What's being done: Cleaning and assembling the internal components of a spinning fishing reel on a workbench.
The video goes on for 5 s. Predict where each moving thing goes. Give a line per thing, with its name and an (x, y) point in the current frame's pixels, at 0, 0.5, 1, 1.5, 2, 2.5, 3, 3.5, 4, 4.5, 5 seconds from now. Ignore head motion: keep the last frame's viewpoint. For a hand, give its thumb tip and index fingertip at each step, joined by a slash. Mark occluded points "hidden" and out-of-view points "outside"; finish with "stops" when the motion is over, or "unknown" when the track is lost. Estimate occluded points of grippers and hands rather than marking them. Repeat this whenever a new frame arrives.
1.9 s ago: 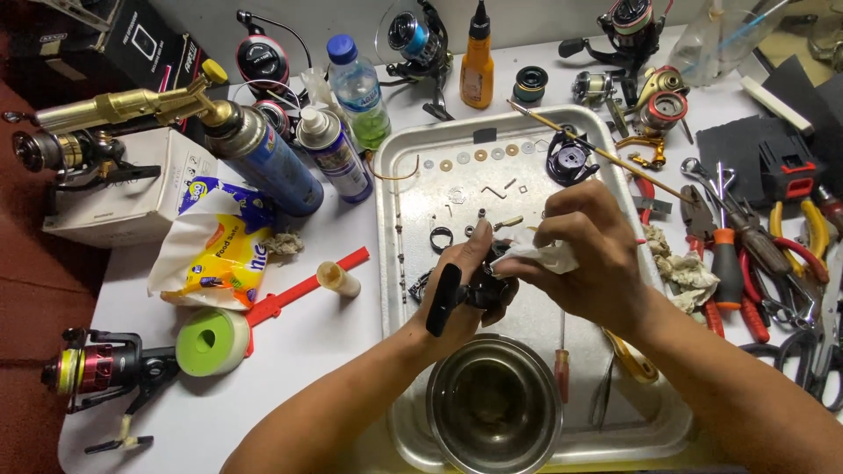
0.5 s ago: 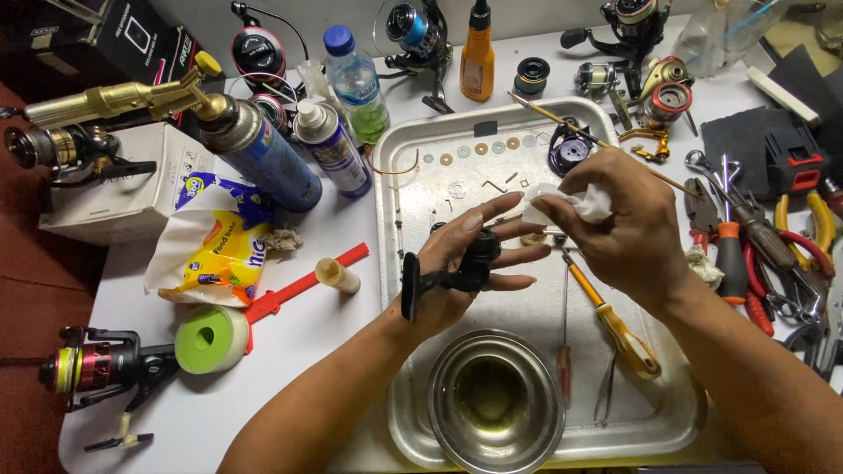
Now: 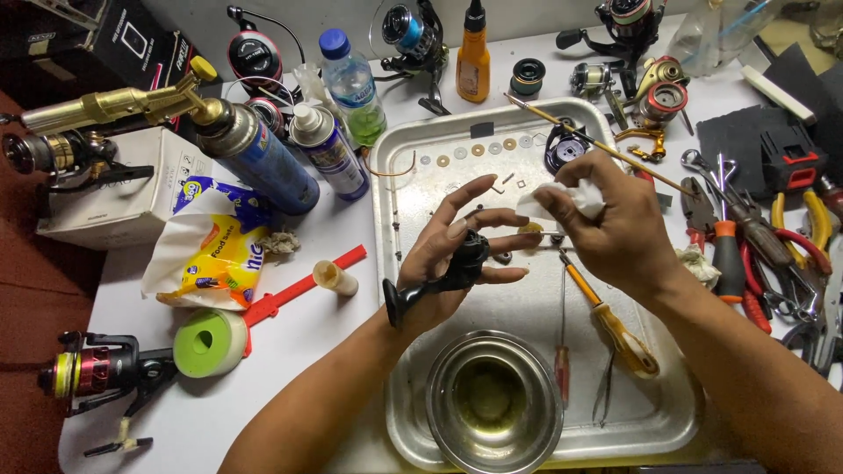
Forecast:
black fishing reel body: (450, 274) (483, 296) (458, 271) (442, 270) (445, 274) (486, 252) (479, 242) (450, 234) (444, 216) (450, 224) (444, 228)
white tissue: (564, 201) (511, 250) (485, 274) (478, 255) (471, 261) (508, 251) (505, 254) (492, 233) (499, 234) (487, 231) (507, 226)
left hand: (459, 227)/(492, 179) (486, 237)/(452, 179) (450, 209)/(431, 172) (455, 211)/(454, 182) (410, 205)/(446, 195) (469, 328)/(471, 161) (481, 310)/(453, 152) (452, 234)/(477, 163) (387, 198)/(452, 147) (406, 240)/(449, 148) (368, 240)/(445, 144)
right hand: (544, 200)/(558, 187) (497, 270)/(489, 227) (486, 297)/(466, 268) (485, 288)/(459, 255) (467, 293)/(447, 258) (491, 267)/(486, 249) (501, 287)/(483, 246) (507, 256)/(480, 252) (514, 264)/(490, 256) (492, 261)/(474, 235) (511, 253)/(497, 224)

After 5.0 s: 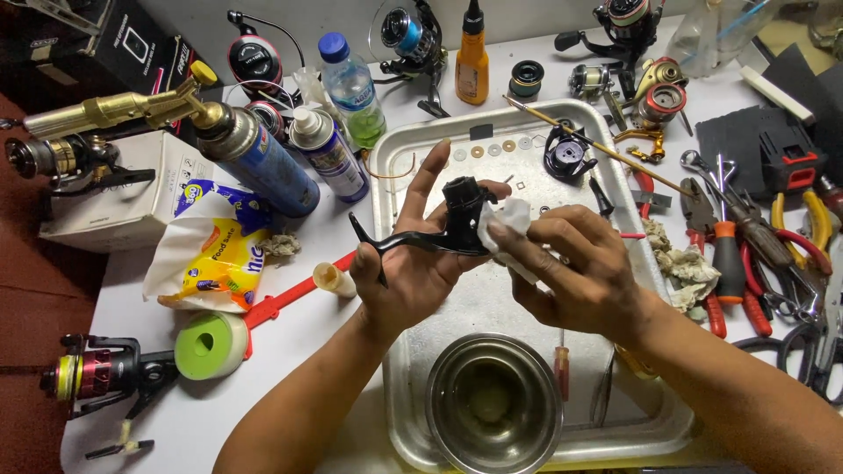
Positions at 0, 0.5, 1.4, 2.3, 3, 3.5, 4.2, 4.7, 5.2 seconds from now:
black fishing reel body: (444, 234) (443, 223) (472, 248) (468, 243) (483, 253) (475, 251) (476, 248) (490, 247) (487, 261)
white tissue: (507, 232) (492, 232) (511, 243) (516, 277) (539, 217) (511, 210) (509, 208) (515, 202) (488, 225)
left hand: (368, 247)/(445, 149) (372, 227)/(428, 151) (476, 319)/(439, 171) (520, 313)/(433, 164) (455, 313)/(447, 159) (455, 304)/(448, 157) (474, 317)/(448, 161) (508, 327)/(453, 161) (520, 321)/(453, 163)
right hand: (512, 259)/(497, 229) (493, 275)/(482, 226) (496, 271)/(493, 212) (504, 292)/(489, 306) (531, 228)/(539, 214) (515, 251)/(509, 233) (516, 252)/(504, 235) (519, 240)/(516, 220) (516, 255)/(494, 236)

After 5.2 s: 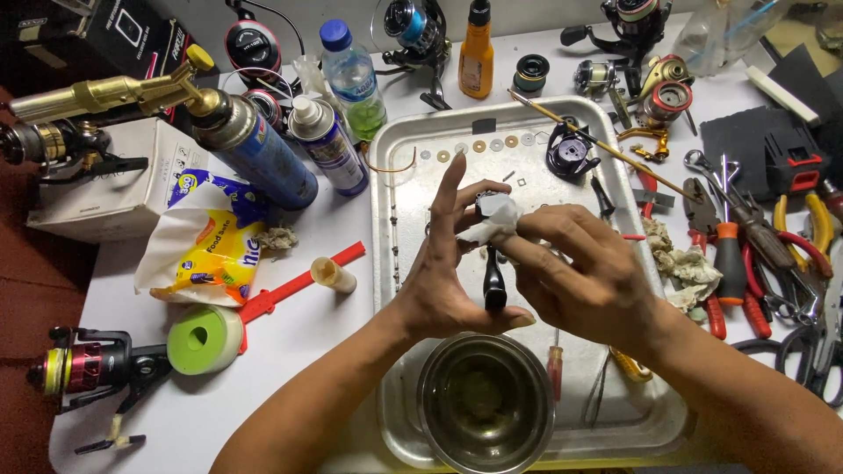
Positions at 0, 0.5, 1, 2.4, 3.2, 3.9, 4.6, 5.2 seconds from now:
black fishing reel body: (493, 257) (495, 259) (494, 252) (493, 251) (515, 273) (523, 279) (517, 290) (515, 290)
white tissue: (493, 220) (489, 235) (530, 209) (529, 222) (593, 195) (574, 235) (539, 235) (558, 248)
left hand: (525, 318)/(459, 156) (522, 326)/(458, 159) (479, 343)/(448, 150) (505, 340)/(443, 157) (532, 368)/(490, 238) (535, 332)/(521, 312) (526, 341)/(550, 254) (526, 338)/(515, 214)
right hand: (520, 251)/(499, 231) (513, 259)/(500, 238) (565, 213)/(549, 195) (538, 262)/(541, 223) (609, 221)/(588, 184) (581, 264)/(574, 214) (550, 259)/(547, 232) (541, 269)/(523, 249)

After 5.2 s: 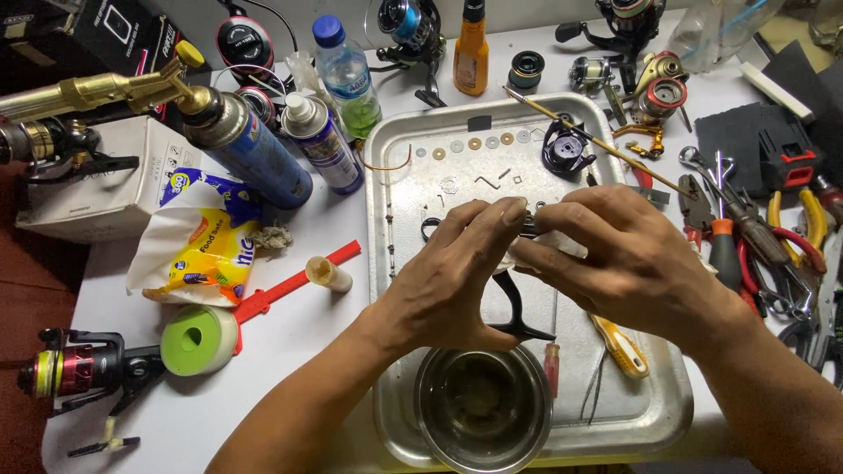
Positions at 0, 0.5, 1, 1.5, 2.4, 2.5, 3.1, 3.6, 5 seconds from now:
black fishing reel body: (510, 287) (508, 281) (501, 267) (496, 268) (489, 225) (477, 222) (488, 221) (485, 220) (440, 207)
white tissue: (553, 245) (569, 234) (545, 234) (534, 231) (508, 233) (503, 237) (506, 289) (494, 242) (497, 230)
left hand: (521, 336)/(510, 211) (530, 347)/(508, 196) (523, 347)/(499, 186) (525, 338)/(489, 176) (494, 303)/(427, 135) (430, 283)/(431, 132) (493, 312)/(426, 145) (479, 309)/(431, 146) (402, 245)/(397, 138)
right hand: (536, 266)/(518, 246) (534, 246)/(521, 218) (548, 247)/(529, 228) (546, 255)/(505, 231) (507, 267)/(485, 229) (510, 274)/(486, 239) (517, 313)/(465, 269) (507, 263)/(475, 229) (510, 252)/(511, 197)

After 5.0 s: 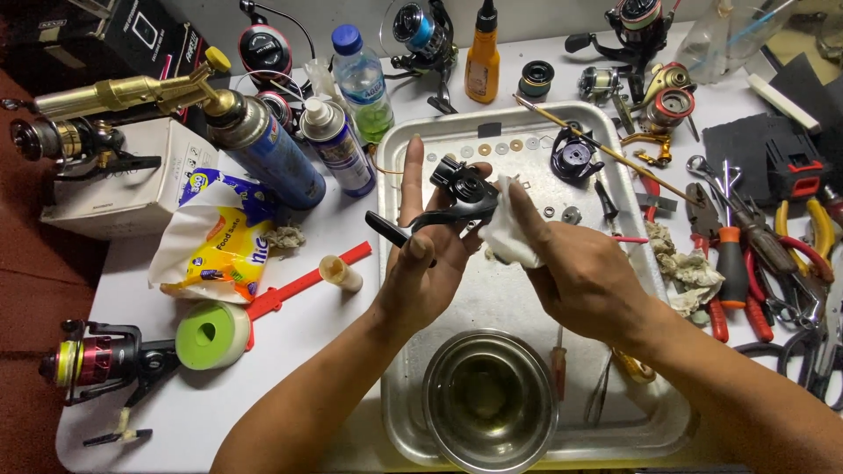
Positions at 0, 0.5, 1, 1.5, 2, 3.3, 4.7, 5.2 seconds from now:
black fishing reel body: (454, 207) (452, 206) (465, 211) (477, 223) (491, 231) (483, 239) (504, 250) (495, 241)
white tissue: (508, 230) (498, 240) (522, 223) (511, 228) (518, 224) (535, 225) (536, 224) (581, 198)
left hand: (419, 241)/(413, 141) (410, 238)/(441, 148) (453, 292)/(447, 149) (512, 301)/(461, 159) (521, 317)/(476, 167) (450, 287)/(497, 164) (541, 320)/(488, 184) (533, 322)/(480, 175)
right hand: (521, 253)/(524, 198) (527, 244)/(496, 212) (529, 260)/(492, 220) (526, 274)/(510, 220) (511, 268)/(520, 201) (546, 246)/(519, 204) (520, 268)/(520, 232) (570, 222)/(556, 213)

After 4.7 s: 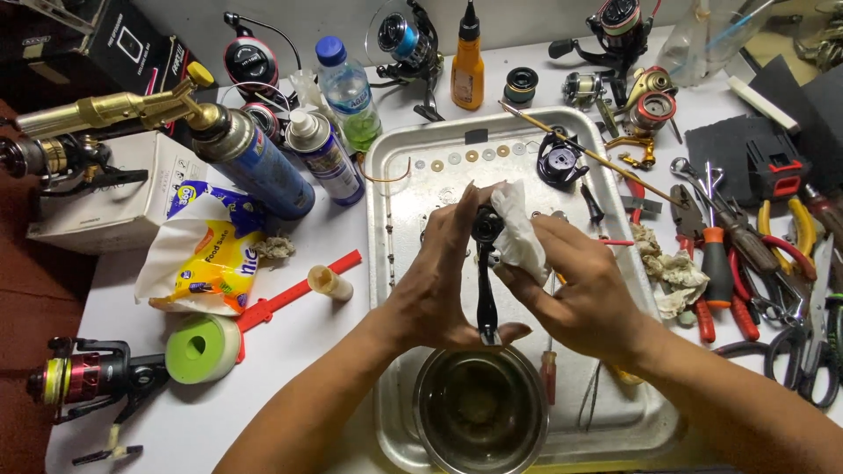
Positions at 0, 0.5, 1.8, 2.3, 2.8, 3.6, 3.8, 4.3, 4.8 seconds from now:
black fishing reel body: (486, 258) (477, 250) (475, 249) (440, 226) (490, 279) (465, 266) (469, 275) (464, 272) (481, 259)
white tissue: (518, 232) (560, 205) (501, 267) (542, 207) (543, 209) (478, 246) (490, 259) (520, 280) (571, 266)
left hand: (525, 327)/(466, 195) (518, 328)/(458, 186) (446, 219)/(513, 222) (388, 190)/(464, 202) (464, 272)/(518, 262) (447, 252)/(470, 275) (469, 286)/(484, 275) (482, 272)/(492, 225) (466, 259)/(475, 223)
right hand: (503, 276)/(503, 239) (550, 230)/(538, 220) (495, 287)/(497, 280) (554, 228)/(531, 209) (574, 236)/(559, 222) (510, 296)/(486, 251) (520, 305)/(490, 250) (503, 298)/(494, 271) (548, 278)/(550, 242)

